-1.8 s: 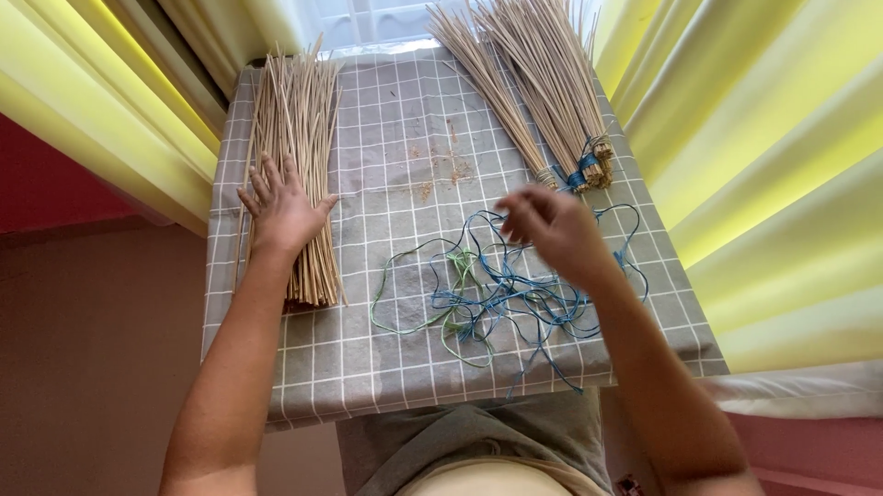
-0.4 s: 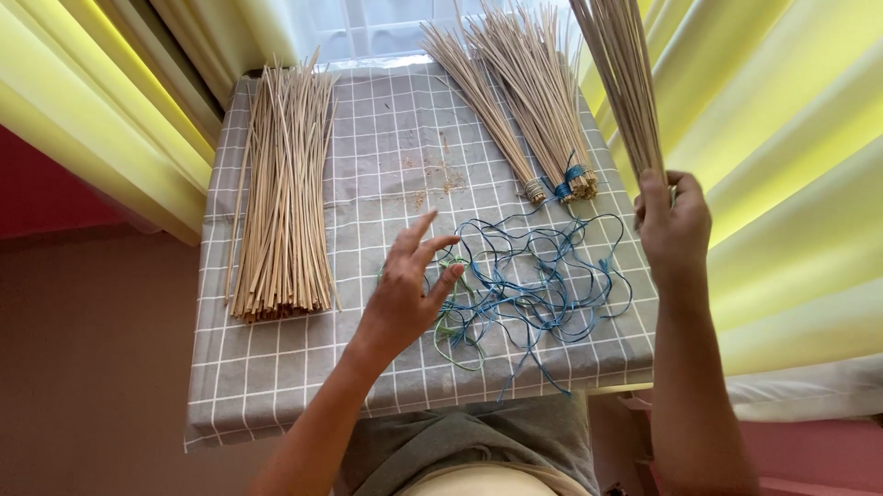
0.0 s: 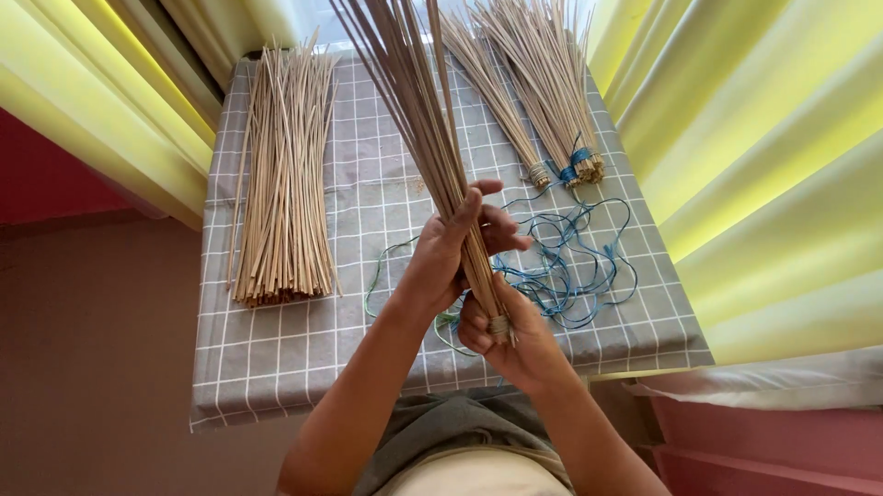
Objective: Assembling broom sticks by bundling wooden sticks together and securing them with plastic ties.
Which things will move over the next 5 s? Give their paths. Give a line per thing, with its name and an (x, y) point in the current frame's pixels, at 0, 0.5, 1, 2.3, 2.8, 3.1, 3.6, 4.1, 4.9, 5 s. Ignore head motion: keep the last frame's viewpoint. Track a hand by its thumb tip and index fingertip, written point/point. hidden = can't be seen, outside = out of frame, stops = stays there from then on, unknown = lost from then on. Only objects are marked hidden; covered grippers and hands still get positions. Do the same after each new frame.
stick bundle with pale tie: (430, 145) (400, 149) (424, 165) (401, 160) (388, 159) (306, 156) (261, 163) (257, 159) (264, 163) (264, 161)
pale plastic tie string: (499, 328) (443, 328) (435, 341) (426, 333) (431, 325) (460, 303) (482, 299) (478, 297) (538, 273) (559, 261)
left hand: (464, 196)/(492, 183) (412, 187)/(424, 209) (433, 197)/(426, 221) (409, 191)/(402, 215) (396, 187)/(393, 210) (370, 195)/(373, 216) (397, 210)/(410, 221) (369, 194)/(382, 196) (362, 187)/(378, 210) (364, 190)/(379, 205)
right hand: (506, 275)/(468, 284) (472, 321)/(464, 307) (451, 336)/(438, 326) (450, 336)/(441, 317) (450, 343)/(452, 333) (474, 318)/(462, 308) (513, 266)/(483, 250) (482, 292)/(470, 273) (545, 251)/(529, 246) (557, 241)/(545, 234)

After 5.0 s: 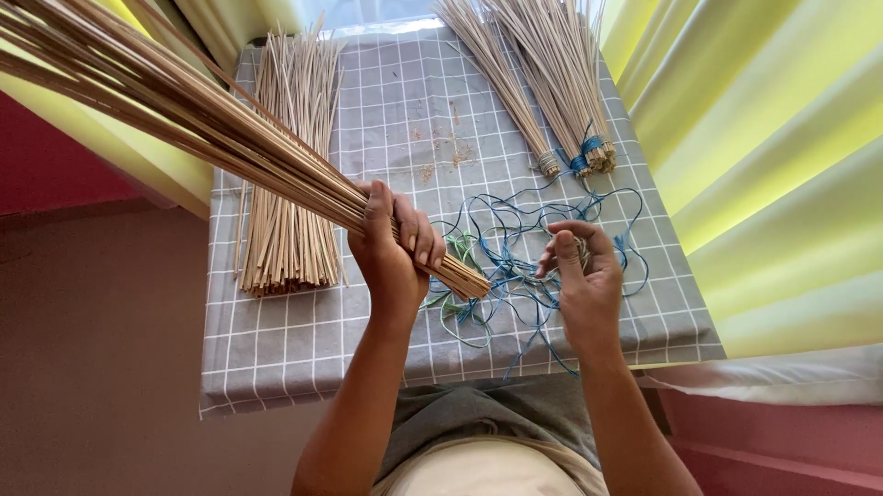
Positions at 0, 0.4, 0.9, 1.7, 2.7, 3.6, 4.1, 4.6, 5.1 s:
stick bundle with pale tie: (262, 152) (363, 141) (400, 135) (289, 131) (286, 149) hidden hidden hidden hidden
large pile of loose sticks: (291, 214) (291, 214) (291, 214) (291, 214) (291, 214) (294, 155) (294, 153) (297, 153) (302, 154)
pale plastic tie string: (568, 254) (578, 270) (591, 291) stops
left hand: (368, 182)/(384, 197) (425, 201)/(442, 231) (440, 199)/(429, 213) (306, 162)/(281, 173) (316, 167)/(265, 174) (328, 162)/(288, 132) (308, 168)/(281, 144) (321, 167)/(293, 136) (306, 165)/(288, 134)
right hand: (567, 233)/(555, 226) (524, 272)/(529, 241) (439, 303)/(442, 301) (389, 338)/(387, 310) (392, 339)/(386, 318) (328, 167)/(337, 155) (305, 172)/(330, 148) (315, 172)/(327, 152) (330, 171)/(333, 148)

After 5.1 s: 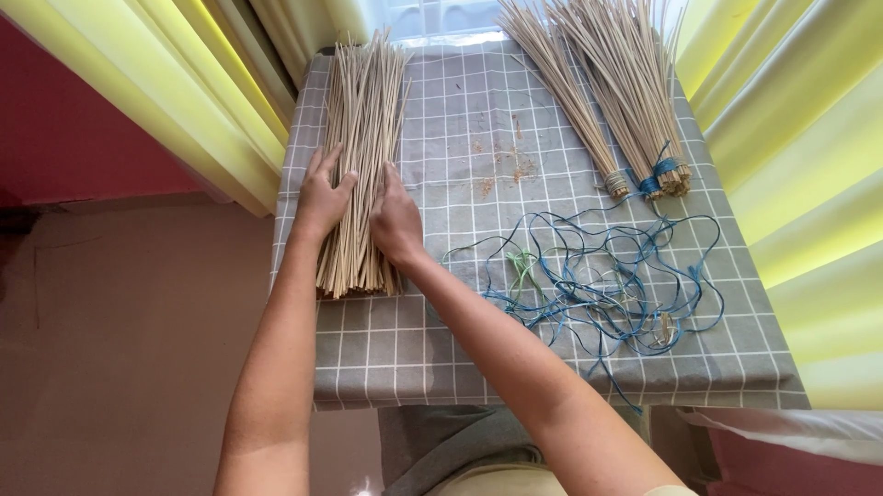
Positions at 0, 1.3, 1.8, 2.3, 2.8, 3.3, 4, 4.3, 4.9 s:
stick bundle with pale tie: (567, 96) (567, 96) (567, 96) (567, 96) (558, 93) (576, 81) (542, 153) (517, 155) (536, 161)
large pile of loose sticks: (362, 168) (369, 172) (361, 169) (381, 195) stops
pale plastic tie string: (615, 182) (615, 182) (615, 182) (615, 182) hidden hidden (554, 340) (518, 331) (504, 341)
left hand: (358, 176)/(343, 144) (376, 169)/(373, 146) (395, 196)/(393, 196) (401, 201)/(395, 191) (395, 206)/(393, 192) (402, 208)/(398, 187) (552, 208)/(573, 213) (524, 198)/(527, 218) (531, 210)/(534, 229)
right hand: (382, 184)/(386, 160) (422, 197)/(424, 199) (418, 216)/(414, 212) (444, 191)/(439, 181) (574, 151)/(606, 149) (599, 128)/(619, 129) (567, 281)/(541, 277) (557, 311)/(544, 295) (523, 339)/(512, 335)

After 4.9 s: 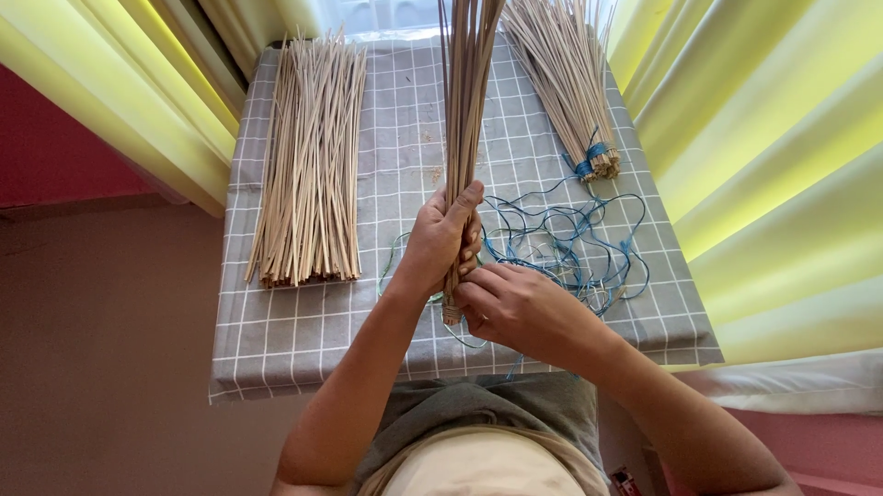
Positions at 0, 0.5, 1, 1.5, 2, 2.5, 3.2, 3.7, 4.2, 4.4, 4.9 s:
stick bundle with pale tie: (464, 131) (356, 134) (346, 128) (264, 121) (318, 144) (371, 152) (435, 160) (359, 143) (297, 130) (304, 130) (305, 143)
pale plastic tie string: (453, 306) (471, 289) (480, 309) (638, 232) (732, 108) (570, 226) (564, 249) stops
left hand: (471, 182)/(476, 201) (386, 162)/(408, 174) (413, 190)/(431, 204) (327, 162)/(352, 172) (374, 205)/(390, 218) (405, 211)/(415, 230) (461, 232)/(472, 248) (391, 190)/(377, 219) (320, 158)/(291, 159) (318, 159)/(293, 162) (330, 163)/(286, 149)
right hand: (470, 303)/(459, 299) (488, 283)/(481, 285) (483, 267)/(461, 258) (667, 184)/(626, 191) (808, 68)/(783, 52) (555, 224)/(556, 202) (453, 300)/(443, 305) (376, 305)/(390, 289) (377, 285)/(378, 274) (368, 266)/(366, 262) (342, 195)/(349, 188)

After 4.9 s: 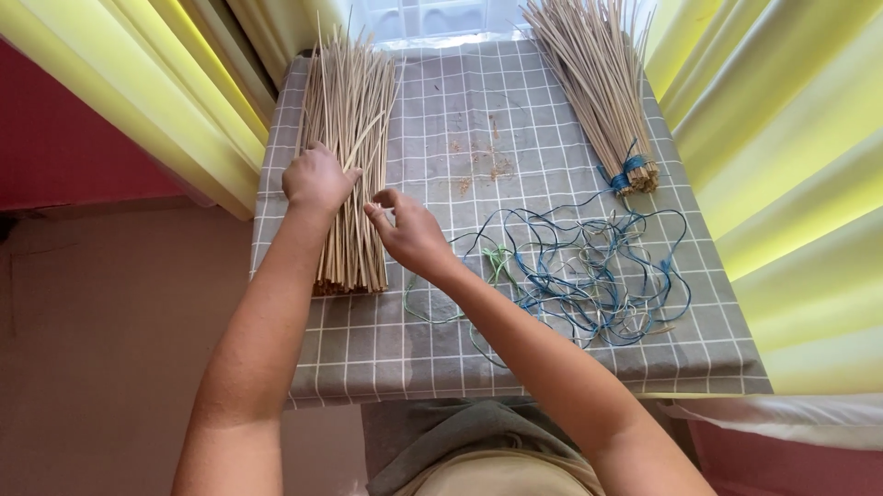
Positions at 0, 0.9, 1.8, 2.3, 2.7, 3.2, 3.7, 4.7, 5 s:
left hand: (355, 172)/(312, 157) (351, 175)/(332, 143) (320, 164)/(309, 165) (333, 182)/(319, 156) (323, 178)/(315, 163) (341, 186)/(326, 163) (342, 184)/(327, 169) (362, 192)/(337, 155) (366, 190)/(338, 158)
right hand: (368, 208)/(375, 200) (347, 196)/(362, 163) (358, 190)/(374, 165) (342, 179)/(367, 153) (362, 192)/(372, 157) (354, 192)/(384, 159) (366, 195)/(388, 158) (371, 193)/(392, 142) (371, 186)/(390, 154)

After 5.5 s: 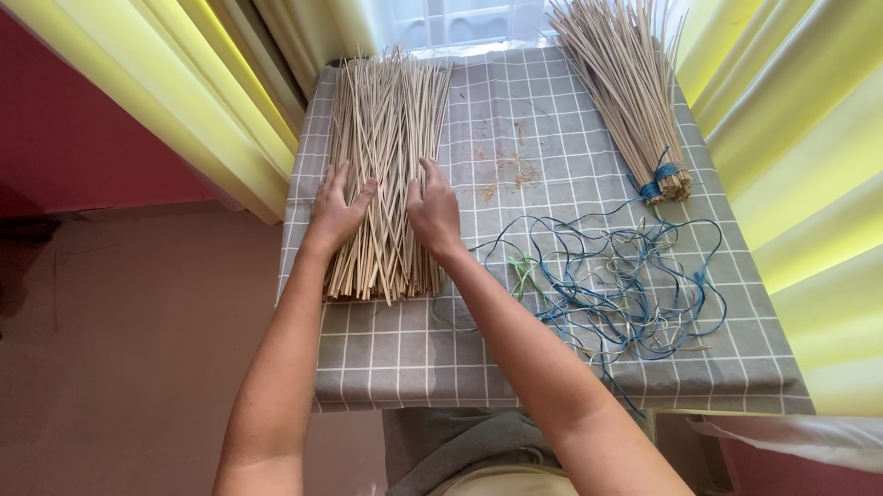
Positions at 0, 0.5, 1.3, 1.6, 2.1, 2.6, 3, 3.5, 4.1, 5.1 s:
stick bundle with blue tie: hidden hidden hidden hidden hidden (648, 100) (647, 97) (652, 95) (712, 125) (485, 172)
left hand: (381, 179)/(349, 163) (437, 189)/(447, 189) (419, 196)/(416, 178) (431, 204)/(422, 181) (425, 216)/(418, 185) (393, 197)/(375, 164) (388, 199)/(374, 167) (387, 197)/(384, 174) (475, 206)/(476, 184) (490, 207)/(481, 241)
right hand: (414, 180)/(420, 156) (450, 231)/(453, 228) (458, 264)/(459, 260) (452, 263)/(461, 259) (625, 135)/(627, 152) (645, 157)/(677, 151) (648, 153)/(676, 144) (657, 147)/(677, 140) (739, 238)/(706, 221) (527, 353)/(512, 344)

